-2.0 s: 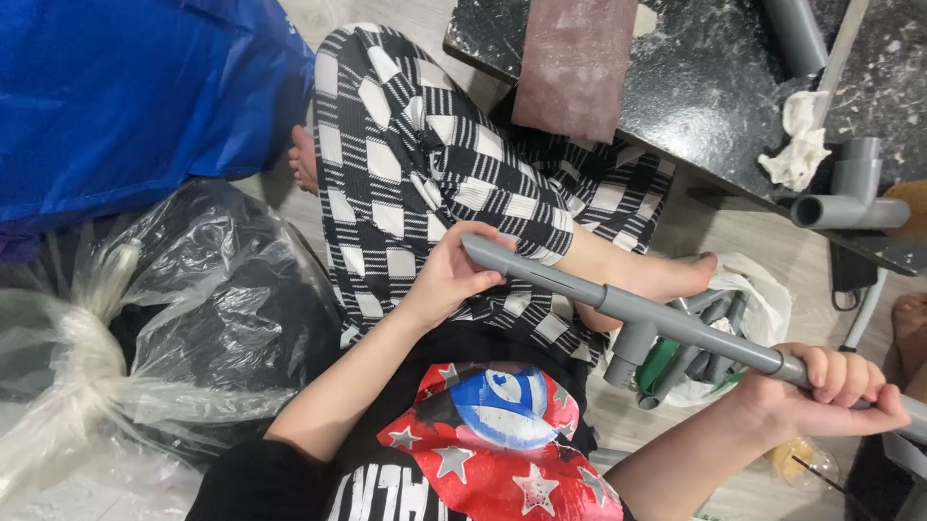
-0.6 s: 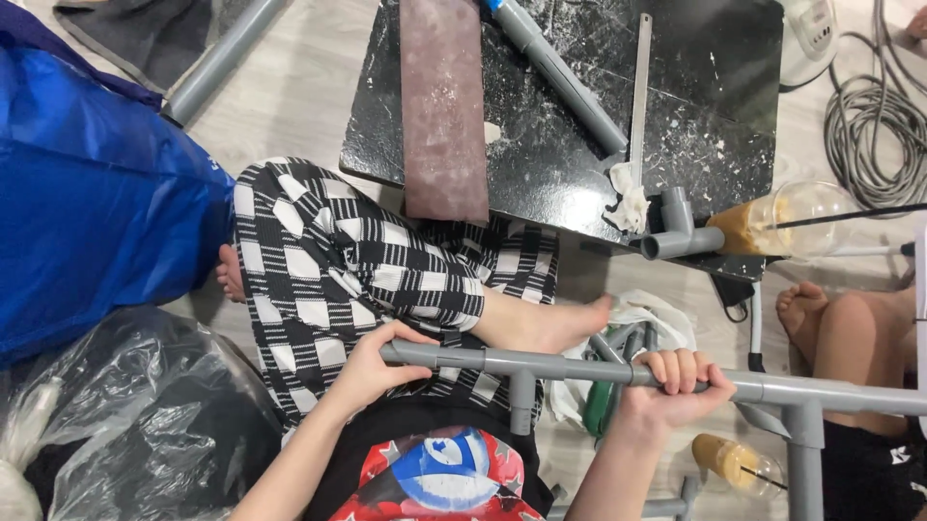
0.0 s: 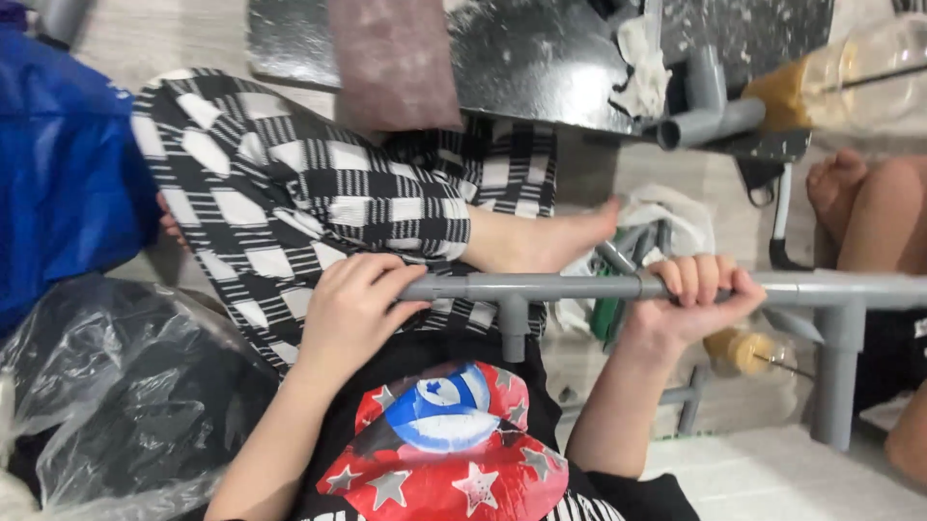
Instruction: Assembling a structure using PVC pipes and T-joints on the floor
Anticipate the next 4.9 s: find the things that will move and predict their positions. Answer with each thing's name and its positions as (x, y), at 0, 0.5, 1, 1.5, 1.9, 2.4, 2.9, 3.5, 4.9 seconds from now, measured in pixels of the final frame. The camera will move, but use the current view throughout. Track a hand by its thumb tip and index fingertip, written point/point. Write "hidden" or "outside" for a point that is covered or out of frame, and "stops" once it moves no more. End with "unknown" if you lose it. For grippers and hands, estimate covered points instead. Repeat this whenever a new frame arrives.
large grey PVC pipe assembly with T-joint: (833, 291) (860, 243) (853, 256) (841, 241) (850, 235) (840, 239) (848, 225) (845, 232) (822, 224)
thin grey PVC pipe with small T-joint: (514, 288) (485, 284) (476, 289) (472, 285) (471, 284) (472, 284) (466, 282) (466, 283) (476, 281)
left hand: (424, 300)/(423, 268) (453, 305)/(430, 275) (445, 306)/(420, 278) (441, 302)/(416, 277) stops
right hand: (746, 275)/(729, 294) (736, 254)/(701, 254) (607, 244)/(616, 236) (606, 247)/(607, 238) (605, 247)/(607, 247) (579, 248)/(587, 238) (593, 253)/(613, 241) (606, 247)/(623, 215) (543, 276)/(560, 233)

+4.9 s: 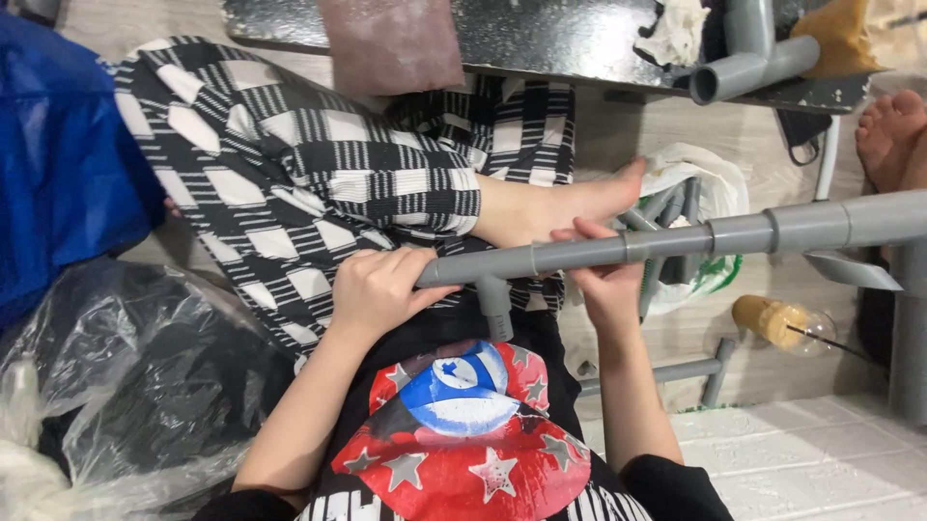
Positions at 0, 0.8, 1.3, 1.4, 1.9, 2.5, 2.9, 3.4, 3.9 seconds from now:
large grey PVC pipe assembly with T-joint: (869, 221) (798, 255) (810, 279) (810, 284) (830, 262) (799, 251) (780, 248) (763, 249) (771, 255)
thin grey PVC pipe with small T-joint: (491, 266) (507, 277) (557, 261) (556, 259) (524, 273) (493, 286) (535, 254) (547, 247) (557, 243)
short angle-cut grey PVC sleeve: (430, 272) (438, 283) (325, 226) (305, 177) (519, 18) outside stops
small pronged grey PVC piece: hidden (555, 243) (622, 236) (621, 237) (579, 237) (516, 239) (372, 252) (362, 247) (366, 240)
left hand: (458, 283)/(430, 256) (466, 295)/(441, 262) (350, 249)/(338, 212) (345, 201)/(318, 151) (510, 45)/outside (487, 245)/(497, 227) (347, 263)/(350, 238) (341, 265)/(345, 246) (360, 259)/(355, 227)
right hand: (560, 265)/(580, 220) (606, 244)/(596, 277) (672, 243)/(654, 271) (670, 244)/(652, 272) (617, 247)/(611, 270) (575, 254)/(567, 281) (637, 230)/(628, 258) (650, 222)/(640, 245) (660, 221)/(650, 244)

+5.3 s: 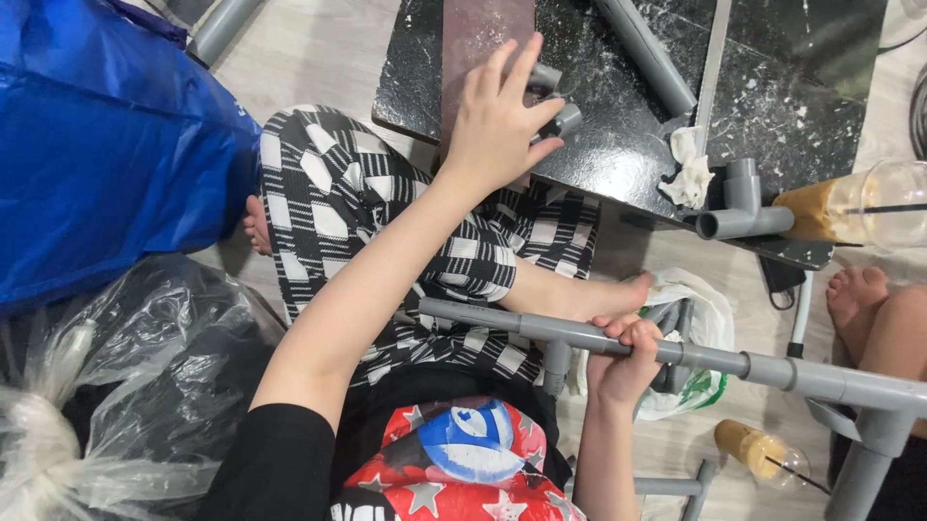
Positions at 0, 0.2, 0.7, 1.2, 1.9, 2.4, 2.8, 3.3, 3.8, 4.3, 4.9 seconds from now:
large grey PVC pipe assembly with T-joint: (869, 394) (833, 376) (761, 355) (774, 357) (784, 364) (781, 358) (780, 360) (775, 358) stops
thin grey PVC pipe with small T-joint: (559, 331) (572, 331) (586, 328) (562, 335) (565, 333) (568, 334) (581, 332) (585, 328) (579, 331) stops
short angle-cut grey PVC sleeve: (562, 120) (525, 160) (410, 295) (425, 317) (428, 312) (430, 316) (424, 306) (400, 296) (394, 301) (398, 302) (415, 305)
left hand: (559, 137)/(556, 102) (522, 176)/(535, 137) (408, 316)/(414, 279) (443, 338)/(441, 301) (452, 332)/(441, 286) (448, 336)/(444, 301) (407, 324)/(414, 292) (388, 315)/(392, 281) (389, 296)/(401, 285) (415, 324)/(401, 289) (431, 325)/(416, 295)
right hand: (642, 326)/(633, 343) (655, 326)/(649, 344) (676, 318)/(665, 335) (652, 322)/(639, 344) (656, 323)/(644, 345) (659, 322)/(646, 345) (674, 321)/(662, 339) (676, 319)/(664, 340) (672, 320)/(659, 338) stops

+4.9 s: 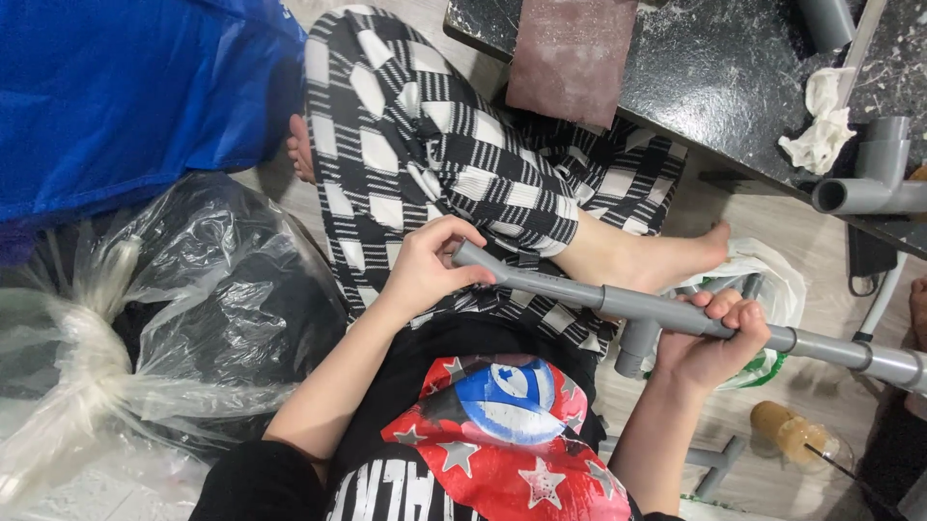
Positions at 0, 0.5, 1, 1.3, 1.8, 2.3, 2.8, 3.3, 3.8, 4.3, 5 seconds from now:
large grey PVC pipe assembly with T-joint: (891, 365) (900, 366) (890, 358) (894, 356) (889, 354) (889, 338) outside (922, 341) (901, 361) (904, 373) (896, 366)
thin grey PVC pipe with small T-joint: (645, 308) (632, 306) (610, 306) (613, 308) (617, 309) (605, 311) (605, 308) (583, 302) (591, 300) (630, 297) (632, 301)
short angle-cut grey PVC sleeve: (477, 259) (487, 272) (538, 293) (547, 296) (542, 298) (513, 301) (534, 296) (514, 292) (512, 283) (456, 248) (447, 244)
left hand: (492, 282)/(479, 248) (513, 294)/(497, 260) (534, 303)/(538, 271) (533, 298)/(544, 273) (534, 315)/(541, 278) (520, 321)/(527, 287) (531, 314)/(536, 276) (518, 304)/(510, 276) (506, 300)/(509, 260) (448, 270)/(451, 238) (449, 257)/(451, 230)
right hand: (758, 309)/(737, 327) (745, 307)/(723, 329) (719, 305)/(698, 326) (724, 308)/(701, 328) (728, 307)/(707, 326) (714, 299)/(693, 323) (710, 305)/(687, 327) (825, 364)/(811, 301) (813, 327)/(791, 326) (868, 356)/(849, 338) (863, 356)/(847, 333)

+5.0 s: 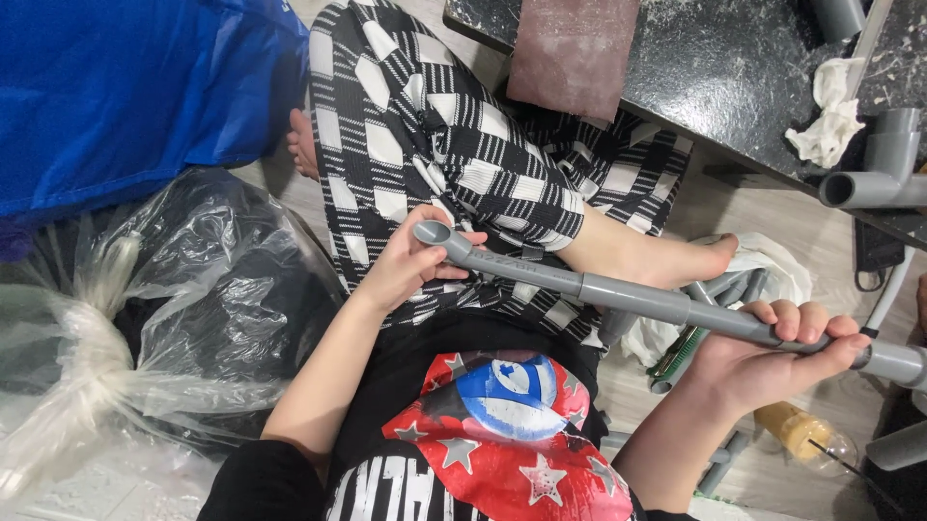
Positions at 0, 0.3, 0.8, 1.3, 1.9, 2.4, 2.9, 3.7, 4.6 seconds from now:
large grey PVC pipe assembly with T-joint: (898, 363) (898, 363) (893, 360) (877, 349) (877, 347) (886, 350) (888, 346) (889, 351) outside
thin grey PVC pipe with small T-joint: (630, 297) (633, 292) (624, 288) (592, 285) (592, 288) (590, 289) (596, 296) (612, 284) (595, 287)
short angle-cut grey PVC sleeve: (442, 239) (446, 240) (474, 248) (515, 268) (515, 276) (511, 273) (504, 280) (411, 191) (712, 37)
left hand: (444, 252)/(446, 225) (448, 253)/(447, 227) (466, 261)/(470, 236) (520, 301)/(531, 249) (525, 303)/(530, 260) (526, 313)/(535, 250) (512, 310)/(527, 253) (431, 220)/(402, 166) (708, 59)/outside
right hand: (865, 352)/(848, 329) (868, 350)/(851, 331) (861, 348)/(839, 326) (819, 324)/(799, 308) (816, 320)/(795, 311) (810, 317)/(787, 311) (813, 317)/(792, 309) (825, 320)/(804, 312) (804, 306)/(782, 306)

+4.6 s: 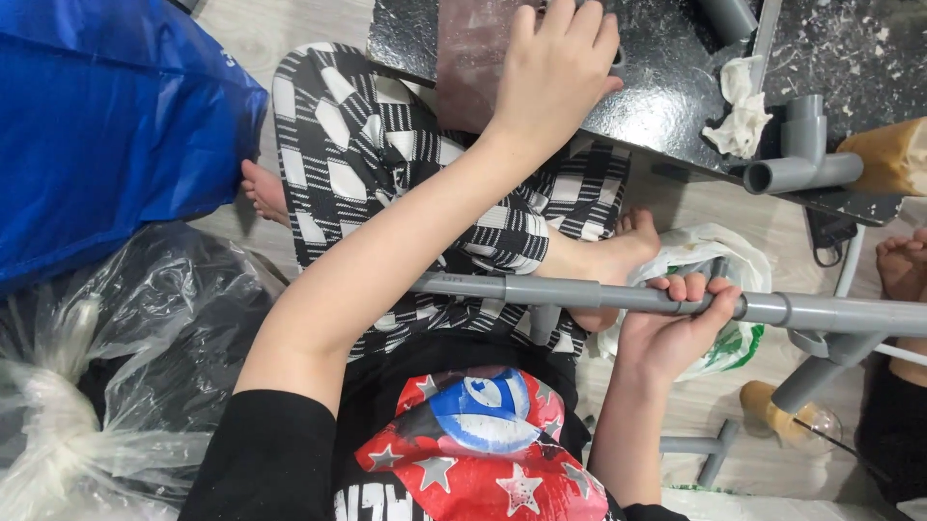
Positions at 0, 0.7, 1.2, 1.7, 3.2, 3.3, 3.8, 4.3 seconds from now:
large grey PVC pipe assembly with T-joint: (857, 317) (820, 324) (813, 327) (851, 332) (792, 293) (810, 296) (861, 363) (875, 363)
thin grey PVC pipe with small T-joint: (550, 292) (496, 298) (480, 315) (426, 312) outside (537, 33) (526, 234) (480, 239)
short angle-cut grey PVC sleeve: (614, 55) (588, 38) (588, 38) (588, 38) hidden hidden (705, 327) (680, 303)
left hand: (615, 74)/(602, 16) (563, 306)/(559, 274) (544, 330)/(523, 307) (509, 329)/(487, 318) (582, 65)/(594, 34) (609, 101)/(610, 68) (639, 330)/(643, 273) (591, 302)/(600, 235)
right hand: (737, 288)/(719, 290) (692, 303)/(655, 302) (651, 302)/(639, 328) (737, 324)/(716, 346) (620, 296)/(622, 326) (641, 287)/(636, 319) (663, 302)/(648, 272) (707, 331)/(694, 271)

